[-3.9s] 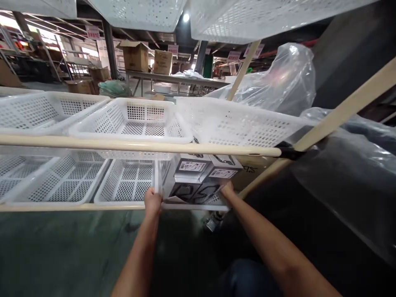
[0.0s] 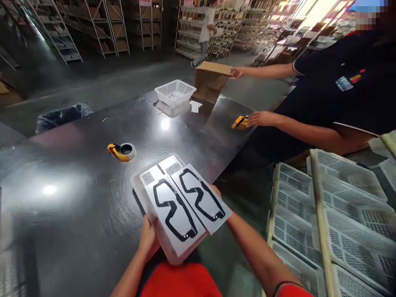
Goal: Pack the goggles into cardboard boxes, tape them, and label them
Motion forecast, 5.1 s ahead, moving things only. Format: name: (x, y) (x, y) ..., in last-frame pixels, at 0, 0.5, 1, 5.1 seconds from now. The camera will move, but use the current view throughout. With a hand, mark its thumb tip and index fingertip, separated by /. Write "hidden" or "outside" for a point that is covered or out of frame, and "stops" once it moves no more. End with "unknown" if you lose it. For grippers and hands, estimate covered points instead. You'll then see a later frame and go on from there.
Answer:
white perforated plastic basket: (170, 210) (181, 167) (193, 155) (172, 164)
silver goggles product box: (173, 210) (181, 154) (196, 142) (173, 149)
silver goggles product box: (202, 196) (198, 144) (206, 134) (164, 138)
right hand: (202, 189)/(202, 193) (244, 175)/(238, 176) (210, 173)/(205, 177) unknown

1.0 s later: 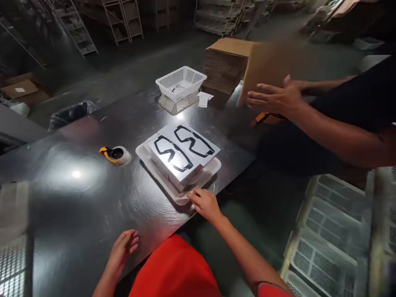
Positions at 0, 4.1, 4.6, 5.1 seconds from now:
white perforated plastic basket: (178, 169) (150, 180) stops
silver goggles product box: (173, 158) (147, 167) stops
silver goggles product box: (196, 144) (104, 173) stops
small white paper slip: hidden outside outside (8, 274)
left hand: (133, 230)/(134, 232) outside unknown

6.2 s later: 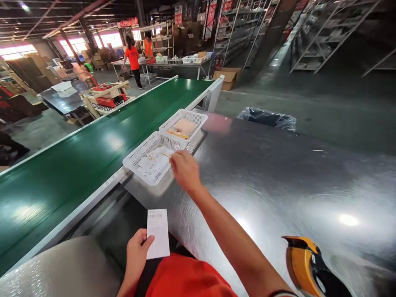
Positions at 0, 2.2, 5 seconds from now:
left hand: (154, 237)/(154, 240) (224, 226)/(225, 224) unknown
right hand: (170, 168)/(172, 165) (262, 177)/(256, 175) outside

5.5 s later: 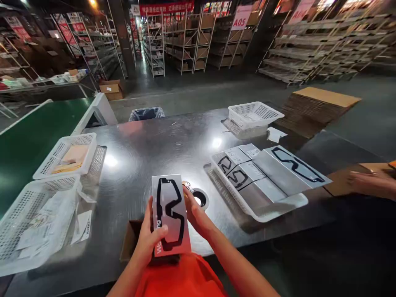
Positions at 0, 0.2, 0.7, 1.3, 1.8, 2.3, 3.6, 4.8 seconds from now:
silver goggles product box: (170, 214) (167, 217) (164, 212) (151, 223) (122, 230) (146, 238) (149, 238) (156, 243)
small brown cardboard box: (137, 241) (137, 241) (137, 241) (130, 245) (127, 247) (156, 240) (151, 239) (161, 240)
left hand: (167, 227)/(153, 201) (168, 245)/(143, 208) (152, 240)/(150, 205) (135, 234)/(141, 199) (130, 244)/(124, 226) (129, 243)/(134, 232) (127, 250)/(131, 238) (149, 260)/(143, 241)
right hand: (185, 207)/(178, 187) (176, 240)/(168, 208) (184, 197)/(168, 202) (184, 202)/(167, 209) (149, 230)/(158, 192) (157, 262)/(143, 236) (161, 249)/(148, 254) unknown

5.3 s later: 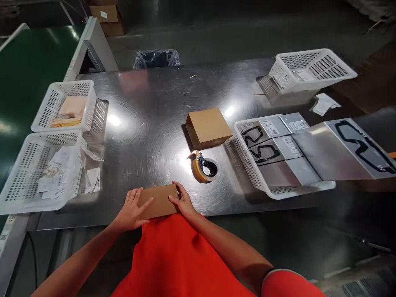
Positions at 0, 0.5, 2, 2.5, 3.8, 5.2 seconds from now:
yellow tape dispenser: (203, 167) (201, 178) (167, 205) (169, 205) (195, 197) (233, 186)
small brown cardboard box: (158, 202) (161, 203) (165, 200) (164, 202) (158, 205) (167, 129)
left hand: (148, 219)/(153, 199) (151, 219)/(158, 202) (140, 193)/(141, 199) (144, 210)/(140, 195) (181, 212)/(181, 185) (211, 132)/(208, 133)
right hand: (170, 195)/(171, 183) (208, 184)/(206, 184) (163, 197)/(178, 207) (164, 197)/(180, 206) (195, 189)/(200, 185) (353, 161)/(380, 155)

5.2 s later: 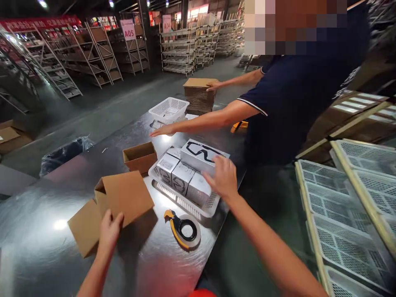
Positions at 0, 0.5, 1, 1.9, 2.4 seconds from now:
silver goggles product box: (203, 158) (187, 184) outside outside outside
small brown cardboard box: (124, 198) (120, 260) outside outside outside
right hand: (202, 172)/(207, 160) (193, 203)/(203, 166) outside outside outside

